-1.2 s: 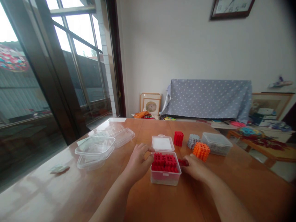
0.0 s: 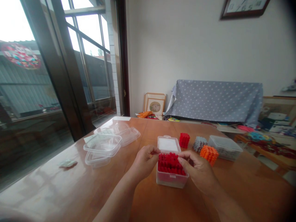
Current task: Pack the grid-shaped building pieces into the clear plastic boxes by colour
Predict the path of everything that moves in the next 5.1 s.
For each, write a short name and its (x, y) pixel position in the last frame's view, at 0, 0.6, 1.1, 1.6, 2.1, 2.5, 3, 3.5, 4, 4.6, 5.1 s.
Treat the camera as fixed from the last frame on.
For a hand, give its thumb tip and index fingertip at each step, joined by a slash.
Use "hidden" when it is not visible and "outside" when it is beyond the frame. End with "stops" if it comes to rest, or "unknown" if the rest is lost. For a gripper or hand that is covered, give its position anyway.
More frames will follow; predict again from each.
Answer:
single red grid piece: (174, 158) (166, 161) hidden hidden hidden hidden hidden hidden hidden hidden hidden
left hand: (156, 156)/(160, 155) (159, 163)/(164, 164) (158, 164)/(161, 167) (161, 164)/(164, 165) (164, 167)/(167, 169) (160, 155)/(161, 151) (157, 146)/(160, 147) (162, 149)/(164, 144) (165, 159)/(164, 151) (165, 163)/(165, 151) (166, 164)/(166, 152)
right hand: (180, 159)/(178, 158) (173, 166)/(170, 166) (174, 168)/(168, 168) (184, 162)/(181, 163) (182, 169)/(180, 172) (187, 156)/(184, 158) (185, 151)/(180, 149) (187, 151)/(182, 148) (186, 157)/(181, 153) (184, 163)/(178, 152) (177, 180)/(171, 156)

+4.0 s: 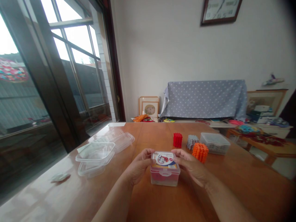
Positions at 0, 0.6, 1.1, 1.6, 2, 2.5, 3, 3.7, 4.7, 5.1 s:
left hand: (156, 161)/(155, 153) (157, 165)/(157, 154) (157, 166)/(158, 154) (157, 166)/(157, 154) (157, 166)/(158, 154) (157, 164)/(158, 154) (156, 162)/(158, 152) (162, 182)/(164, 161) stops
right hand: (176, 157)/(172, 153) (174, 163)/(169, 153) (169, 181)/(164, 157) (169, 177)/(163, 158) (170, 177)/(162, 159) (171, 180)/(167, 153) (173, 184)/(171, 151) (170, 178)/(166, 155) stops

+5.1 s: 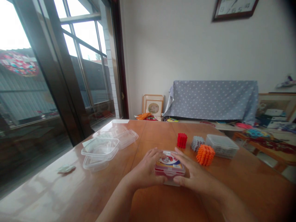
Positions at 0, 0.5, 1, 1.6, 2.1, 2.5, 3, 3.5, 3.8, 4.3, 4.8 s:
clear hinged box with picture label: (170, 168) (169, 168) (170, 168) (170, 168) (167, 166) (174, 157) (207, 140) (224, 131) (226, 131) (224, 132) (224, 134)
left hand: (165, 183)/(168, 159) (164, 180)/(168, 160) (165, 178)/(170, 163) (161, 181)/(162, 151) (161, 181)/(158, 148) (172, 170)/(167, 141) (212, 149)/(202, 126) (228, 138)/(224, 122) (228, 137)/(224, 122) (230, 137)/(228, 125) (221, 134)/(215, 122)
right hand: (176, 180)/(173, 153) (174, 175)/(170, 156) (176, 177)/(169, 158) (177, 183)/(176, 150) (177, 182)/(175, 149) (188, 172)/(186, 139) (231, 148)/(231, 134) (248, 141)/(241, 130) (249, 140)/(243, 128) unknown

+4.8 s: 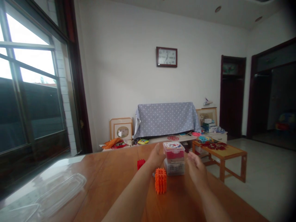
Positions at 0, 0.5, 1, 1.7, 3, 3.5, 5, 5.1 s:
empty clear plastic tub: (18, 215) (18, 215) (18, 215) outside (114, 218) (120, 212) outside outside
clear plastic lid: (63, 190) (63, 190) (63, 190) (63, 190) (63, 190) (63, 190) (105, 197) (105, 198)
left hand: (167, 157)/(163, 145) (129, 190)/(129, 180) (80, 189)/(84, 190) outside (95, 220)/outside (81, 202)/(82, 203) (97, 216)/(104, 213) (98, 215)/(104, 214)
right hand: (187, 158)/(188, 152) (140, 190)/(140, 196) (130, 215)/outside outside (139, 204)/(138, 195) (131, 215)/(132, 205) outside outside

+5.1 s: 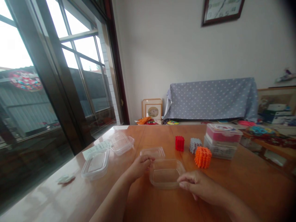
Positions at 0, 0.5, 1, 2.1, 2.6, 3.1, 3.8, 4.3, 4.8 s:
stack of orange grid pieces: (203, 158) (203, 158) (203, 158) (203, 158) (203, 158) (201, 156) (195, 156) (184, 156) (174, 156)
empty clear plastic tub: (167, 174) (167, 175) (168, 175) (184, 188) stops
left hand: (152, 162)/(155, 163) (145, 153)/(145, 157) (147, 153)/(148, 156) (175, 164)/(173, 169) (199, 165)/(195, 149) unknown
right hand: (181, 185)/(179, 189) (184, 174)/(180, 176) (184, 168)/(181, 163) (226, 149)/(222, 150) (225, 151)/(215, 154) (221, 148)/(211, 153) (209, 147)/(199, 151) (195, 146)/(187, 153) (183, 146)/(175, 153)

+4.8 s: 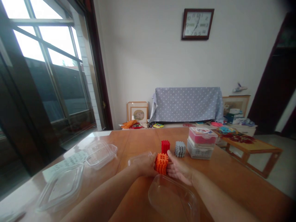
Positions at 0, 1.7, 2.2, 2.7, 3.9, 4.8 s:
stack of orange grid pieces: (161, 164) (141, 175) (141, 175) (141, 176) (141, 175) (139, 181)
empty clear plastic tub: (173, 199) (173, 199) (173, 199) (173, 199) (171, 181) (169, 180)
left hand: (161, 178)/(156, 162) (141, 192)/(142, 170) (142, 191)/(143, 170) (142, 191)/(143, 170) (141, 191)/(140, 170) (139, 198)/(139, 177)
right hand: (169, 152)/(162, 161) (145, 158)/(140, 171) (141, 160)/(140, 177) (138, 164)/(146, 161) (174, 197)/(160, 161) (181, 167)/(180, 166)

